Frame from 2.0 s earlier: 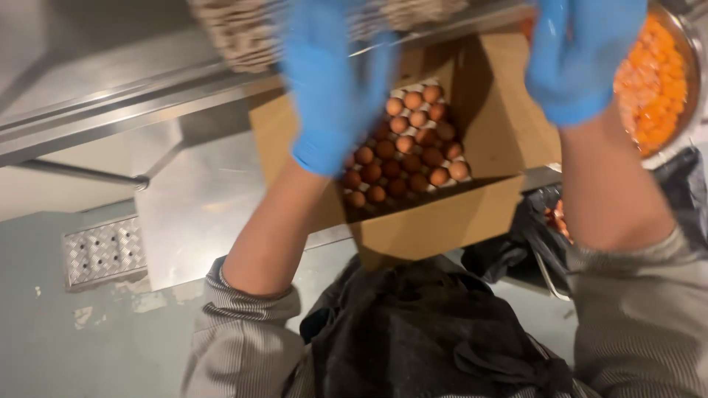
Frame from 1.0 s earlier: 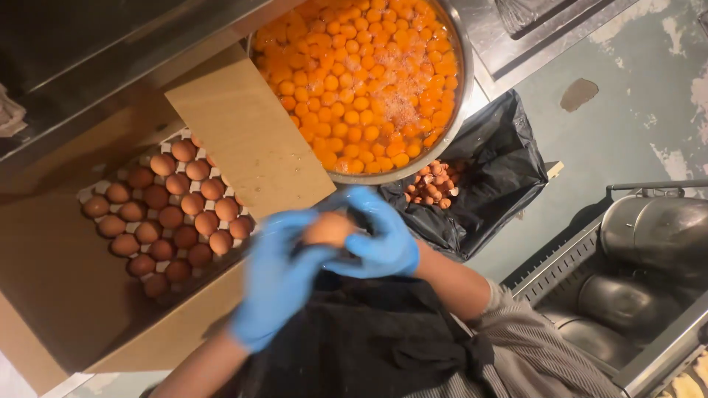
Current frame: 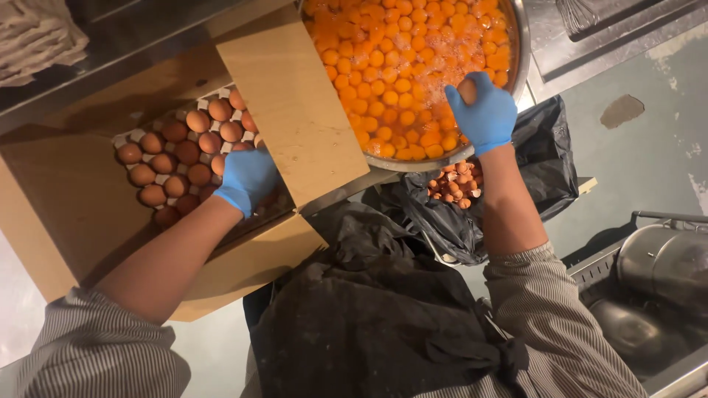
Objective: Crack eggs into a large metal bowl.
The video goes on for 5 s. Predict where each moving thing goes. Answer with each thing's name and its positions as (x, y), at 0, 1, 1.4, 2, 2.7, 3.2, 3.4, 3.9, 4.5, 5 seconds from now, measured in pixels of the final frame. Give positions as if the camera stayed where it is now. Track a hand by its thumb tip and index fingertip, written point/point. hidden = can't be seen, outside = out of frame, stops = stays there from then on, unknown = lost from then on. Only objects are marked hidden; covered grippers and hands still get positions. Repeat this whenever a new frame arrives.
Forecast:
brown egg: hidden (468, 149) (468, 108) (544, 149) hidden hidden hidden hidden hidden hidden
pale brown egg: (261, 140) hidden hidden hidden (239, 147) (425, 138) (463, 135) (480, 118) (559, 136) hidden
brown egg: (250, 121) (250, 121) (250, 121) (250, 121) (250, 121) (250, 121) (250, 121) (250, 121) (216, 127) (424, 173)
left hand: (270, 161)/(267, 160) (261, 130)/(242, 98) (270, 160)/(249, 146) (250, 171)/(252, 144) (238, 171)/(233, 154) (426, 163)/(402, 114) (355, 132)/(336, 123) (245, 124)/(232, 112) (222, 143)/(215, 126) (421, 187)/(415, 150)
right hand: (451, 89)/(471, 79) (459, 146)/(478, 128) (454, 107)/(471, 91) (524, 153)/(550, 147) (502, 123)/(493, 129) (400, 160)/(420, 118) (439, 135)/(452, 116) (462, 115)/(474, 101) (535, 130)/(569, 110) (413, 177)/(423, 145)

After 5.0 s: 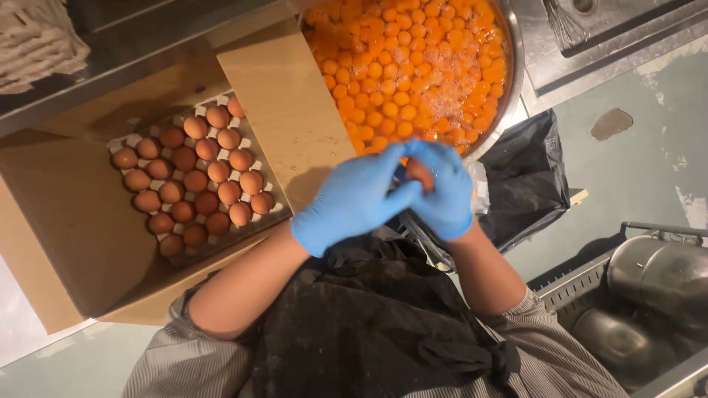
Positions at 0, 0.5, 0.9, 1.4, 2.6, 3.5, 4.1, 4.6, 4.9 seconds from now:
brown egg: (418, 174) (482, 130) (477, 82) (554, 109) hidden hidden hidden hidden hidden
brown egg: (236, 106) (236, 106) (226, 108) (215, 110) (464, 111) (486, 183) hidden hidden hidden
brown egg: (262, 202) (262, 202) (262, 202) (262, 202) (262, 202) (291, 200) (326, 198) (457, 155) (461, 125)
left hand: (415, 187)/(409, 150) (238, 123)/(220, 113) (250, 118)/(238, 96) (217, 127)/(209, 102) (245, 212)/(272, 174) (252, 200)/(253, 200) (328, 217)/(318, 172) (222, 160)/(213, 147) (263, 196)/(242, 188)
right hand: (407, 178)/(417, 146) (466, 130)/(485, 113) (460, 83)/(480, 72) (537, 108)/(559, 91) (453, 109)/(470, 90) (504, 163)/(536, 144) (386, 202)/(409, 155) (449, 160)/(466, 138) (446, 125)/(465, 106)

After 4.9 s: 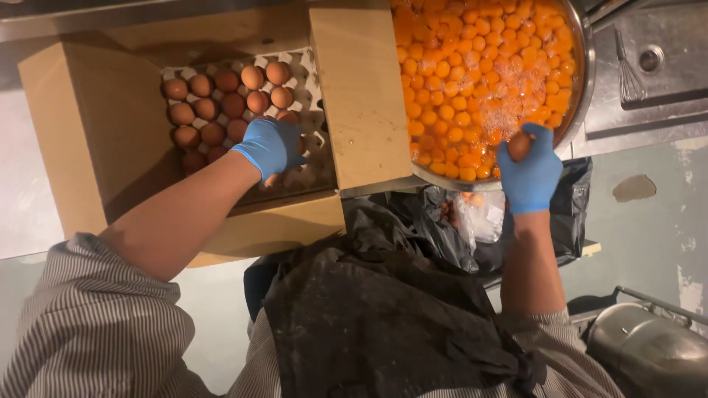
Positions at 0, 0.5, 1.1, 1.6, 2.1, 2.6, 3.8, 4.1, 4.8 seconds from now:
brown egg: (519, 146) (561, 144) hidden hidden hidden hidden hidden hidden hidden
brown egg: (299, 144) (293, 139) (392, 132) (502, 177) (524, 126) (542, 209) hidden hidden hidden
brown egg: (288, 118) hidden hidden hidden hidden (327, 103) (522, 128) (586, 174) hidden
brown egg: (282, 96) (282, 96) (282, 96) (282, 96) (282, 96) hidden hidden (272, 93) (512, 165)
left hand: (301, 163)/(282, 150) (287, 148)/(282, 139) (388, 154)/(378, 112) (342, 96)/(337, 72) (287, 125)/(289, 118) (339, 127)/(328, 83) (282, 107)/(276, 96) (271, 101)/(269, 81) (402, 126)/(401, 93)
right hand: (502, 142)/(527, 129) (542, 138)/(560, 130) (538, 176)/(575, 158) (489, 176)/(506, 161) (504, 123)/(529, 114) (546, 205)/(593, 187) (501, 124)/(525, 116) (575, 168)/(596, 161) (496, 160)/(519, 142)

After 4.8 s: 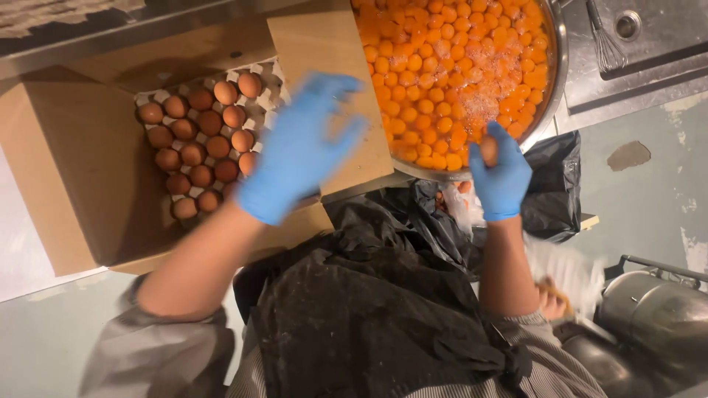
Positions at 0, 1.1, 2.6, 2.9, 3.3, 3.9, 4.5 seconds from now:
brown egg: (489, 149) (574, 129) hidden hidden hidden hidden hidden
brown egg: (249, 84) (238, 87) (481, 101) (561, 154) hidden hidden hidden
brown egg: (257, 183) (257, 183) hidden (255, 167) (464, 202) (498, 153) (500, 124)
left hand: (363, 124)/(357, 91) (244, 102)/(243, 73) (251, 185)/(253, 186) (255, 188)/(258, 160) (459, 218)/(458, 177) (250, 154)/(240, 162) (252, 163)/(253, 161)
right hand: (473, 145)/(493, 125) (556, 131)/(579, 111) (463, 101)/(488, 86) (538, 147)/(565, 137) (445, 197)/(493, 193) (479, 151)/(503, 135) (484, 121)/(504, 112)

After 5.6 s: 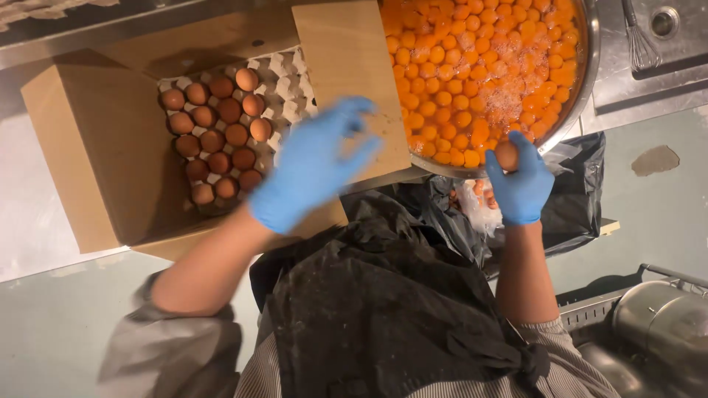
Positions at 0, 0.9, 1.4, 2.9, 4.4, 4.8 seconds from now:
brown egg: (507, 155) (585, 138) hidden hidden hidden hidden
brown egg: (260, 128) (254, 119) (463, 185) hidden hidden hidden
brown egg: (253, 104) (253, 104) (253, 104) (447, 160) (562, 189) hidden
brown egg: (247, 78) (247, 78) (247, 78) (247, 78) (273, 97) (479, 202)
left hand: (377, 145)/(367, 108) (252, 129)/(248, 113) (459, 198)/(460, 140) (453, 178)/(449, 141) (269, 117)/(266, 87) (469, 215)/(475, 175)
right hand: (489, 154)/(513, 135) (565, 130)/(591, 121) (438, 191)/(464, 155) (459, 181)/(511, 140) (566, 183)/(632, 160) (439, 204)/(459, 192)

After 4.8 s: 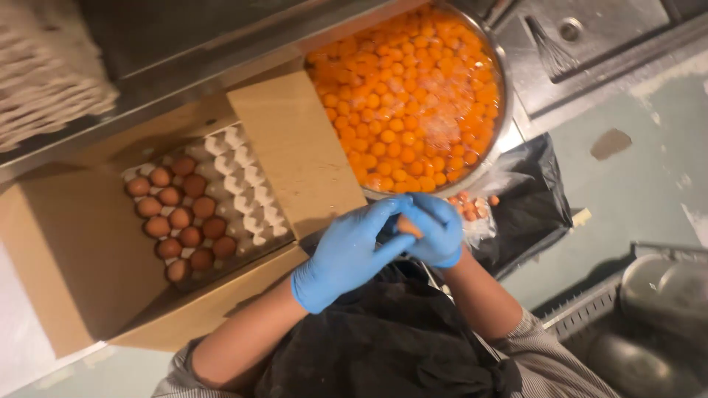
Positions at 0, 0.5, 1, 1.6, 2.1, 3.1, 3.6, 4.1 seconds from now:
brown egg: (408, 227) (461, 172) (446, 123) hidden hidden hidden hidden hidden
brown egg: (183, 165) (183, 165) (183, 165) (174, 158) (278, 172) (461, 133) (504, 124) hidden
brown egg: (194, 185) (194, 185) (194, 185) (194, 185) hidden hidden (170, 172) (358, 191)
left hand: (407, 239)/(402, 201) (189, 167)/(169, 163) (189, 166)/(167, 158) (168, 171)/(161, 164) (262, 203)/(259, 171) (200, 185)/(173, 176) (175, 178)/(170, 174) (364, 209)/(359, 164)
right hand: (391, 229)/(402, 216) (448, 173)/(464, 158) (430, 123)/(450, 113) (498, 179)/(532, 162) (438, 192)/(460, 159) (448, 134)/(465, 118) (486, 124)/(506, 108) (423, 195)/(453, 154)

